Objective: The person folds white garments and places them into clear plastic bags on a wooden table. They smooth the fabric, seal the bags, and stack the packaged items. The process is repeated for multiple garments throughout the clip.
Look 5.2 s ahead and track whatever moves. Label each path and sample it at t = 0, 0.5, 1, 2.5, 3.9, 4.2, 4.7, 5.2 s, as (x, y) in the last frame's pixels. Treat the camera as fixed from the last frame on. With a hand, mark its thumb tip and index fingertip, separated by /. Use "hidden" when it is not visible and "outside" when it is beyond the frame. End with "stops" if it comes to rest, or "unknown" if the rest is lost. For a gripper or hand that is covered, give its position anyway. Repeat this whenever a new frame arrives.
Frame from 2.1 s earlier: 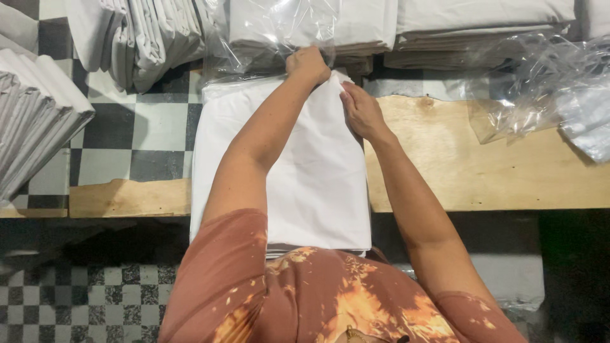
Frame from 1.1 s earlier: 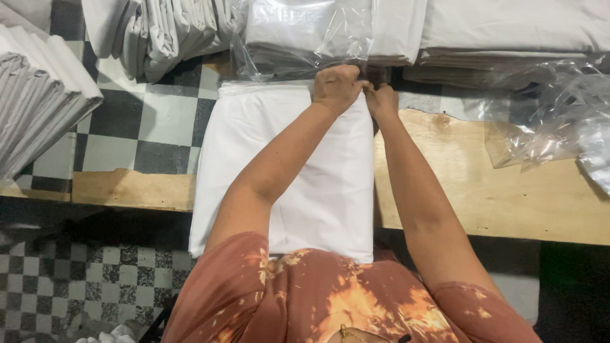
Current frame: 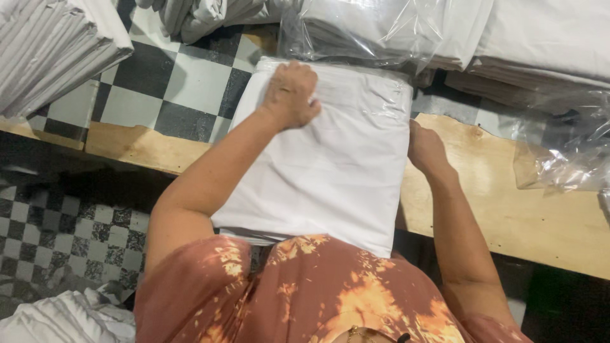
stack of folded white garments: (319, 154) (350, 152) (351, 154) (354, 181) (351, 186) (353, 180) (358, 169) (355, 168)
clear plastic bag: (353, 48) (382, 40) (382, 40) (382, 70) (372, 87) (373, 83) (378, 75) (375, 68)
left hand: (315, 102)/(307, 88) (292, 58)/(282, 47) (279, 103)/(278, 85) (260, 141)/(274, 135) (269, 136)/(269, 120) (264, 130)/(268, 118) (285, 137)/(283, 125) (261, 155)/(261, 138)
right hand: (406, 130)/(410, 119) (358, 93)/(366, 70) (428, 110)/(442, 94) (442, 161)/(432, 158) (441, 153)/(450, 136) (440, 150)/(447, 140) (422, 159)/(418, 159) (446, 170)/(439, 165)

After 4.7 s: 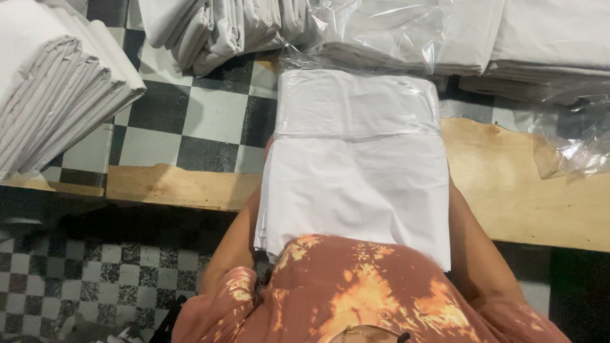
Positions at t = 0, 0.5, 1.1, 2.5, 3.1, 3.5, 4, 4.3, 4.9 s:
clear plastic bag: (362, 76) (359, 68) (357, 71) (355, 104) (357, 104) (348, 118) (350, 116) (345, 122) (359, 127)
left hand: (284, 143)/(281, 134) (263, 160)/(261, 145) (274, 141)/(268, 127) (284, 119)/(292, 123) (279, 100)/(295, 106) (268, 142)/(285, 144) (275, 114)/(270, 110) (271, 128)/(281, 128) (312, 191)/(284, 150)
right hand: (416, 149)/(413, 150) (439, 154)/(433, 152) (432, 120)/(441, 112) (432, 125)/(418, 127) (437, 103)/(424, 105) (428, 142)/(414, 139) (442, 96)/(414, 102) (422, 124)/(413, 123) (387, 189)/(427, 152)

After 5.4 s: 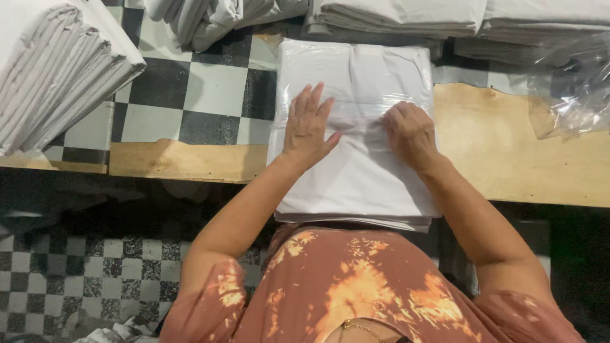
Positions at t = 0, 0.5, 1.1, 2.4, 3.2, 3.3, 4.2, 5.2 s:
stack of folded white garments: (355, 131) (360, 131) (352, 151) (353, 152) (354, 148) (356, 148) (350, 150) (351, 151)
clear plastic bag: (356, 88) (361, 87) (351, 120) (349, 116) (351, 105) (353, 105) (349, 131) (350, 137)
left hand: (334, 136)/(326, 101) (297, 112)/(276, 97) (267, 165)/(267, 142) (282, 153)/(267, 137) (270, 167)/(284, 162) (265, 160)/(271, 152) (251, 187)/(260, 179) (265, 193)/(280, 189)
right hand: (386, 124)/(389, 123) (394, 133)/(417, 133) (409, 167)/(419, 164) (416, 150)/(413, 150) (419, 176)/(428, 175) (428, 161)/(440, 159) (446, 189)/(442, 185) (433, 193)/(416, 188)

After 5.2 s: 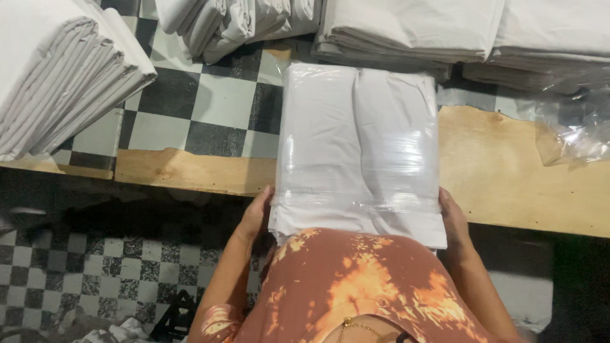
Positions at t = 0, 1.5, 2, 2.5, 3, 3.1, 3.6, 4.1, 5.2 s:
stack of folded white garments: (359, 152) (370, 152) (366, 152) (363, 139) (364, 138) (365, 145) (358, 144) (359, 145) (359, 136)
clear plastic bag: (359, 139) (367, 124) (364, 127) (363, 131) (364, 131) (365, 139) (358, 139) (359, 140) (359, 132)
left hand: (274, 191)/(288, 188) (294, 191)/(308, 186) (282, 207)/(280, 204) (269, 201)/(273, 200) (296, 158)/(279, 141) (298, 169)/(288, 152) (274, 203)/(284, 188) (278, 203)/(284, 197) (283, 207)/(298, 202)
right hand: (440, 196)/(423, 191) (430, 207)/(422, 206) (441, 206)/(435, 203) (448, 203)/(448, 198) (450, 150)/(432, 150) (440, 156)/(418, 160) (437, 202)/(429, 194) (425, 212)/(430, 194) (429, 214)/(420, 211)

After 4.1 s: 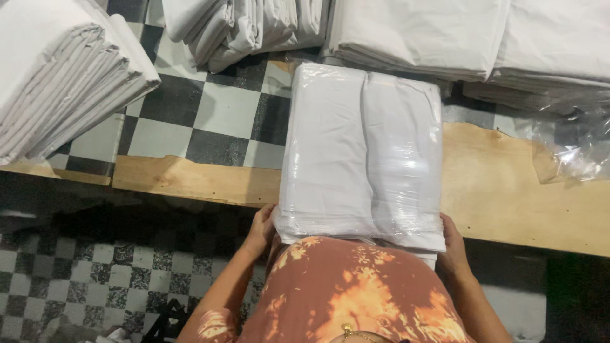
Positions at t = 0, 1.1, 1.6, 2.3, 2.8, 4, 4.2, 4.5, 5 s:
stack of folded white garments: (363, 155) (362, 148) (367, 136) (376, 122) (352, 105) (363, 112) (366, 113) stops
clear plastic bag: (363, 151) (363, 143) (369, 135) (381, 128) (359, 110) (372, 110) stops
left hand: (279, 208)/(285, 202) (284, 213)/(299, 208) (296, 216)/(301, 201) (329, 141)/(327, 113) (317, 122)/(310, 100) (397, 194)/(413, 181) (399, 194)/(413, 184) (395, 205)/(410, 191) (351, 195)/(398, 130)
right hand: (425, 225)/(430, 208) (428, 228)/(419, 224) (443, 223)/(429, 217) (426, 148)/(449, 127) (398, 184)/(387, 187) (349, 163)/(367, 135) (316, 158)/(332, 126) (319, 159)/(324, 137) (376, 198)/(378, 182)

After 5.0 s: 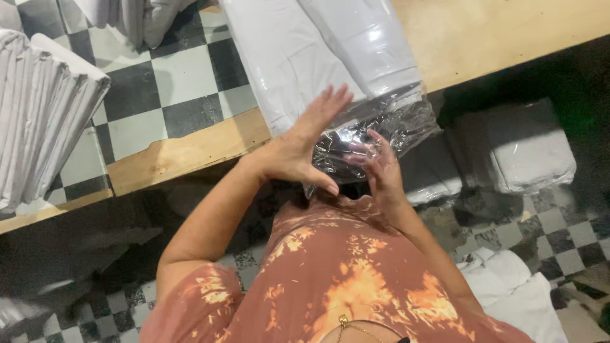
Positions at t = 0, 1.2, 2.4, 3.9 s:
clear plastic bag: (329, 67) (344, 51) (352, 52) (347, 47)
left hand: (339, 195)/(358, 96) (398, 129)/(417, 87) (421, 130)/(406, 122) (418, 110)/(411, 98)
right hand: (372, 162)/(368, 140) (399, 123)/(400, 128) (432, 124)/(437, 116) (403, 120)/(405, 114)

